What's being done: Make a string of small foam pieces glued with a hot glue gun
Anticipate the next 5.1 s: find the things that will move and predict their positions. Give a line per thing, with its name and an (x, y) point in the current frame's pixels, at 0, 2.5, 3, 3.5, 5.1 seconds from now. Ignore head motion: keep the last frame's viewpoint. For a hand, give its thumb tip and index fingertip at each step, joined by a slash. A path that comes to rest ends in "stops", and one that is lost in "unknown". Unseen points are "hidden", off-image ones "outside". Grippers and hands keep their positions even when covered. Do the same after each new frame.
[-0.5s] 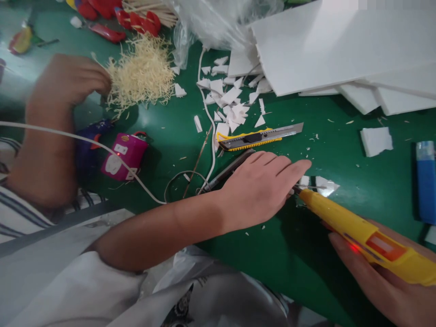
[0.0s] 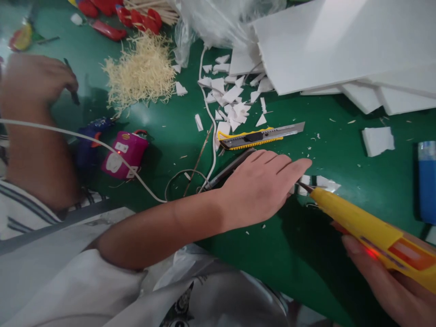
yellow hot glue gun: hidden (400, 243) (382, 239) (359, 236) (358, 239)
left hand: (287, 180)/(304, 164) (331, 254)/(323, 245) (270, 190)/(269, 173) (269, 183)/(270, 178) (274, 181)/(294, 162)

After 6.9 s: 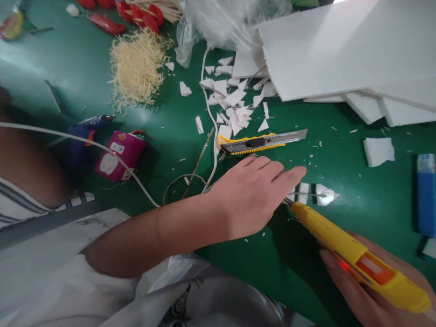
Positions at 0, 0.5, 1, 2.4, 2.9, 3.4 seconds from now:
right hand: (316, 253)/(319, 255) (313, 256)/(315, 252) (326, 250)/(324, 254) (319, 248)/(321, 254) (319, 250)/(319, 256) (313, 251)/(309, 239)

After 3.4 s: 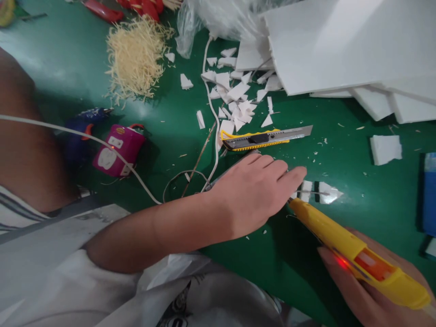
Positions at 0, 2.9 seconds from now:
left hand: (275, 187)/(298, 172) (272, 186)/(267, 195)
right hand: (316, 250)/(311, 237) (326, 246)/(329, 253)

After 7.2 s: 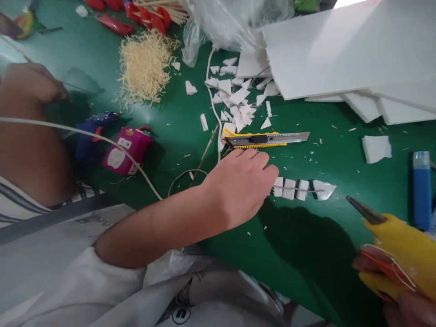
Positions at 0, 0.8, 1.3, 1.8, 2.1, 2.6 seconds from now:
yellow hot glue gun: hidden (340, 250) (337, 241) (327, 235) stops

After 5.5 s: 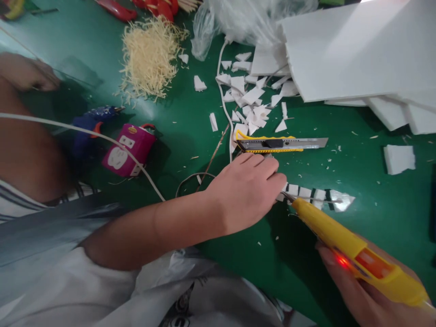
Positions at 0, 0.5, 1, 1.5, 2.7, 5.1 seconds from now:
yellow hot glue gun: hidden (386, 262) (373, 260) (389, 262) (378, 261) outside
left hand: (272, 190)/(271, 187) (272, 189)/(269, 188) (272, 193)/(271, 186) (277, 192)/(273, 196) (278, 196)/(293, 176) (382, 313)/(366, 266)

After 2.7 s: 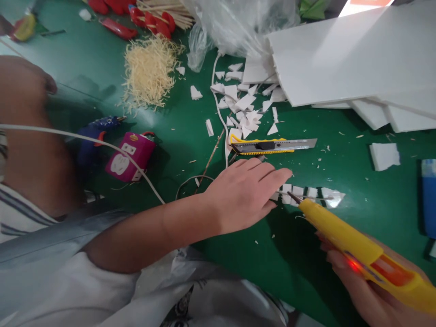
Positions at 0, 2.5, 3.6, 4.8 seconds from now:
yellow hot glue gun: (369, 253) outside (412, 272) hidden
left hand: (272, 195)/(285, 175) (366, 298)/(352, 256) (341, 251)/(343, 241) (327, 250)/(333, 252)
right hand: (325, 246)/(325, 248) (432, 310)/(362, 265) (401, 295)/(335, 258) unknown

